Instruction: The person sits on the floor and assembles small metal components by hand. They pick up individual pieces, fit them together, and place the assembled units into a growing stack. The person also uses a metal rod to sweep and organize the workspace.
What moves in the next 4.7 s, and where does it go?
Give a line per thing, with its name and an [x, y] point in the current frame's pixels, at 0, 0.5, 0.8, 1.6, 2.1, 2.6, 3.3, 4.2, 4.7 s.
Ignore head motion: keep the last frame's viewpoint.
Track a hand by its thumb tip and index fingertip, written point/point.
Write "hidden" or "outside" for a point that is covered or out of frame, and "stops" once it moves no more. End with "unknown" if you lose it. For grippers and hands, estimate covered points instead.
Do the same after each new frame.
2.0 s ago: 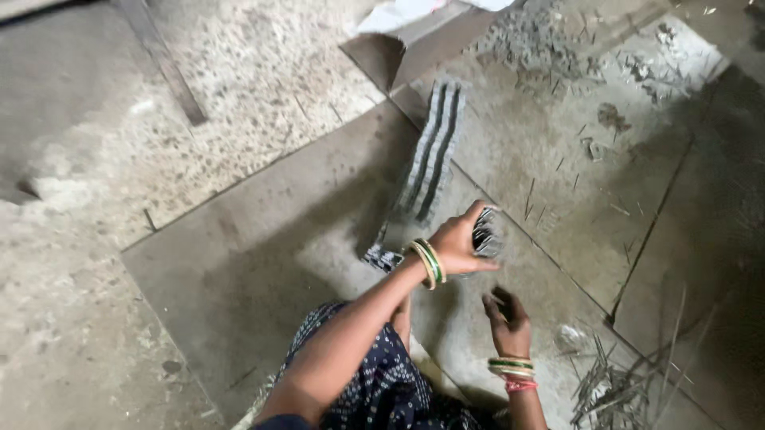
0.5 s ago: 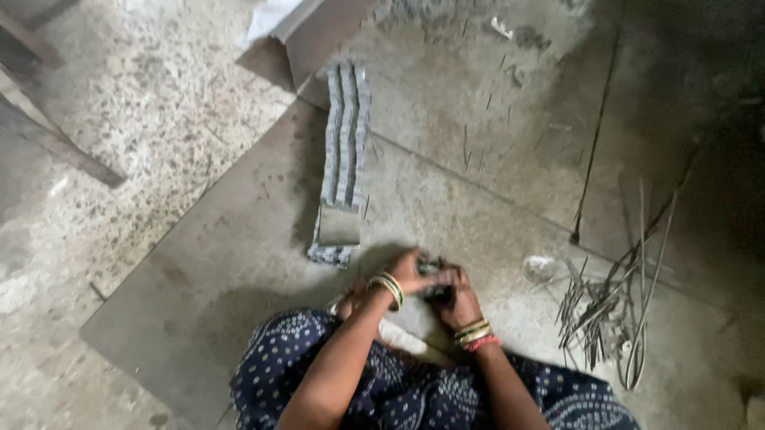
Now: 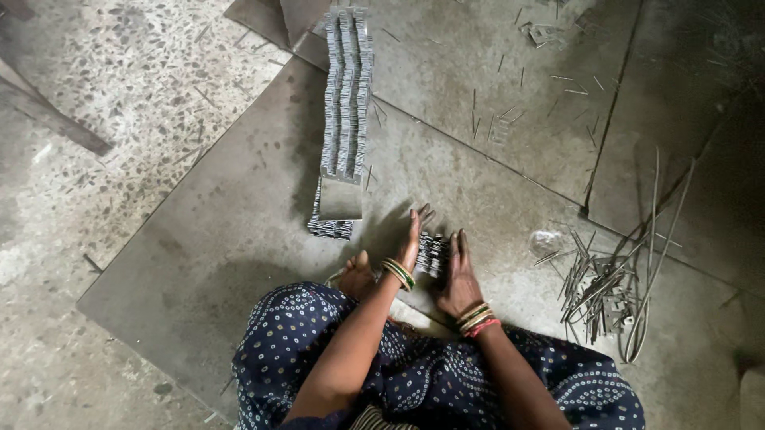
small stack of E-shaped metal plates: [433, 254] [440, 256] [441, 257] [444, 257] [454, 255] [358, 183] [354, 183] [357, 187] hidden
flat square metal plate: [341, 198] [341, 198] [341, 198] [341, 198] [341, 198] [341, 198] [341, 198] [350, 214] hidden
left hand: [414, 203]/[434, 196] [422, 206]/[433, 207] [420, 206]/[433, 204] [429, 267]/[437, 215] [438, 270]/[437, 210] [353, 193]/[341, 142] [346, 201]/[302, 144] [357, 203]/[325, 151] [354, 184]/[325, 159]
right hand: [439, 284]/[456, 229] [437, 268]/[466, 223] [440, 269]/[471, 224] [442, 280]/[460, 230] [453, 278]/[463, 236] [385, 202]/[379, 165] [376, 206]/[390, 156] [385, 206]/[379, 200] [351, 209]/[379, 184]

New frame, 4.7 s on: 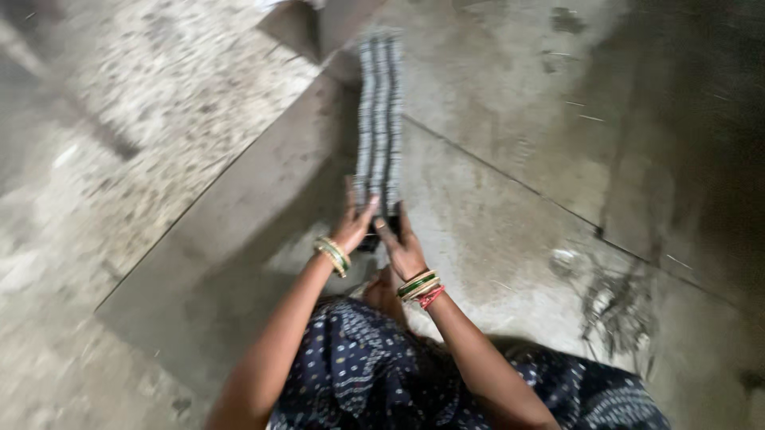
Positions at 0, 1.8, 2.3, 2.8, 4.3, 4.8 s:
long twisted metal rod: hidden hidden hidden [573, 151] [516, 111] [513, 94]
left hand: [378, 199]/[347, 173] [405, 185]/[380, 143] [405, 189]/[380, 149] [408, 194]/[385, 153] [415, 196]/[392, 156] [415, 194]/[393, 153]

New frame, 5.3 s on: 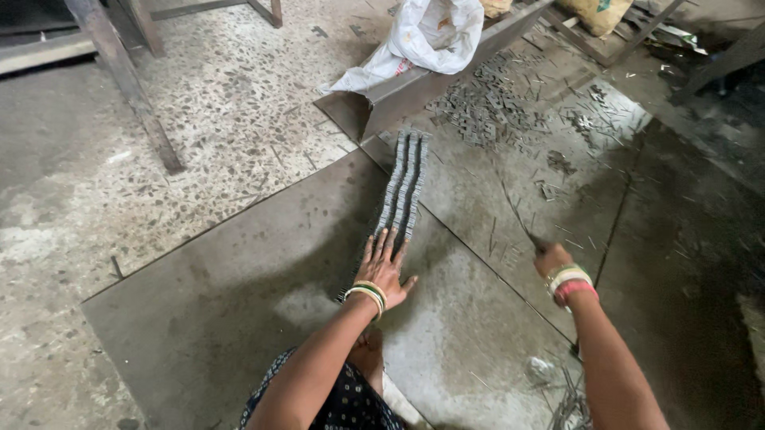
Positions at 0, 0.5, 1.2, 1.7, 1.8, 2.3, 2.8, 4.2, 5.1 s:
long twisted metal rod: [508, 197] [534, 302] [541, 360] [573, 329] [580, 320] [550, 328] outside [641, 422] [608, 347]
pile of loose E-shaped metal plates: hidden [470, 163] [490, 212] [502, 233] [502, 233] [502, 233] [490, 259] [473, 286] [473, 286]
left hand: [415, 278]/[403, 237] [416, 270]/[406, 232] [413, 272]/[404, 232] [406, 275]/[399, 234] [405, 275]/[398, 234] [406, 273]/[395, 232] [415, 264]/[404, 227] [439, 344]/[439, 317] [453, 336]/[441, 322]
right hand: [531, 247]/[533, 238] outside/[590, 421] outside outside outside outside/[549, 409] outside outside [474, 345]/[484, 323]

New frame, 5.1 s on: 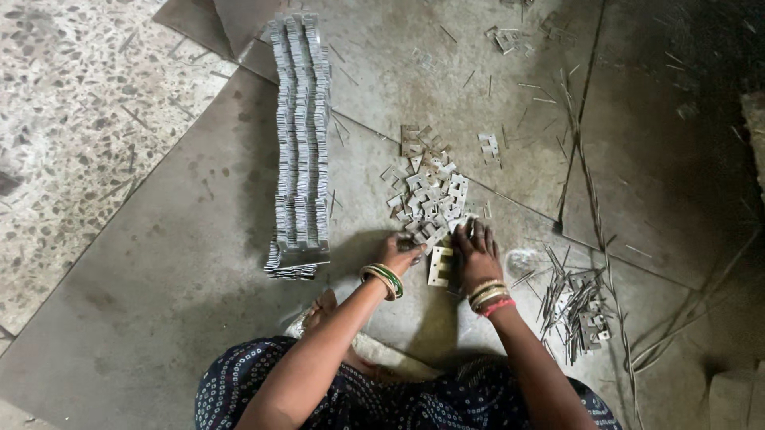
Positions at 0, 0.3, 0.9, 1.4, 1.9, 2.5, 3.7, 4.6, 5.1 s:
handful of E-shaped metal plates: [421, 239] [412, 244] [443, 230] [447, 235] [435, 254] [408, 258] [403, 254] stops
left hand: [430, 241]/[416, 229] [421, 247]/[414, 239] [426, 251]/[423, 243] [426, 254]/[420, 245] [421, 253]/[420, 239] [414, 248]/[410, 236] [412, 241]/[399, 223] [397, 225]/[400, 225] [405, 230]/[403, 221]
right hand: [454, 244]/[459, 217] [465, 264]/[468, 244] [458, 250]/[463, 231] [472, 244]/[475, 234] [446, 264]/[444, 249] [457, 251]/[460, 240] [465, 247]/[464, 231] [451, 247]/[452, 229] [451, 246]/[459, 237]

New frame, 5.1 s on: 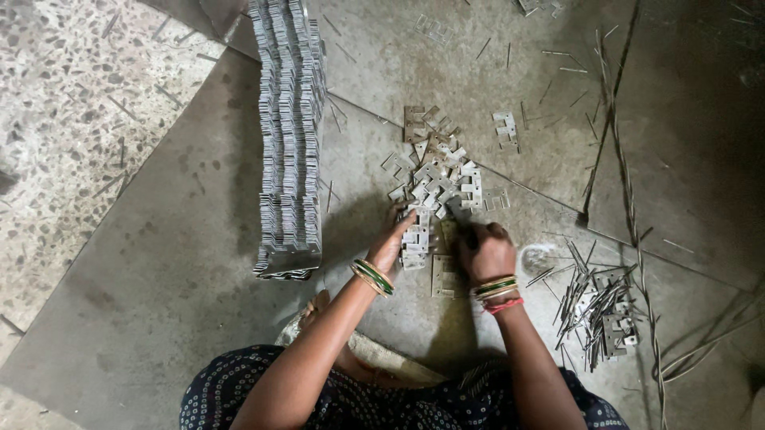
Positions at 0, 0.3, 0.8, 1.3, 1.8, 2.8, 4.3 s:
handful of E-shaped metal plates: [415, 239] [408, 235] [412, 237] [412, 242] [413, 241] [442, 228] [420, 184]
left hand: [414, 217]/[413, 206] [409, 213]/[403, 201] [416, 221]/[412, 207] [417, 214]/[410, 205] [417, 213]/[413, 204] [454, 199]/[443, 189] [385, 160]/[388, 161]
right hand: [464, 234]/[473, 223] [468, 239]/[468, 233] [461, 243]/[473, 235] [456, 252]/[463, 249] [460, 262]/[481, 253] [492, 248]/[492, 238] [441, 171]/[445, 164]

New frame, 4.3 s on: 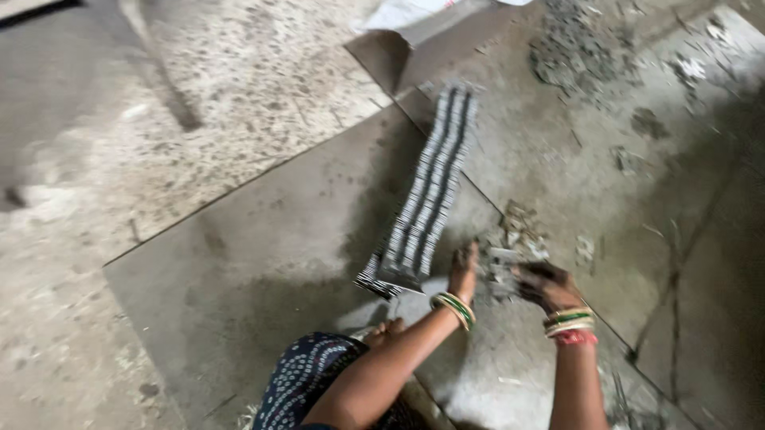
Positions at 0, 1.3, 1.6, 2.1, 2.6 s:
pile of loose E-shaped metal plates: [519, 239] [517, 258] [521, 298] [526, 309] [526, 309]
handful of E-shaped metal plates: [493, 270] [474, 281] [475, 282] [479, 285] [487, 294]
left hand: [474, 238]/[469, 239] [462, 245]/[477, 256] [461, 244]/[476, 248] [464, 245]/[487, 260] [477, 250]/[494, 266]
right hand: [516, 267]/[519, 263] [491, 252]/[519, 232] [509, 296]/[524, 277] [513, 315]/[527, 319] [516, 349]/[524, 337]

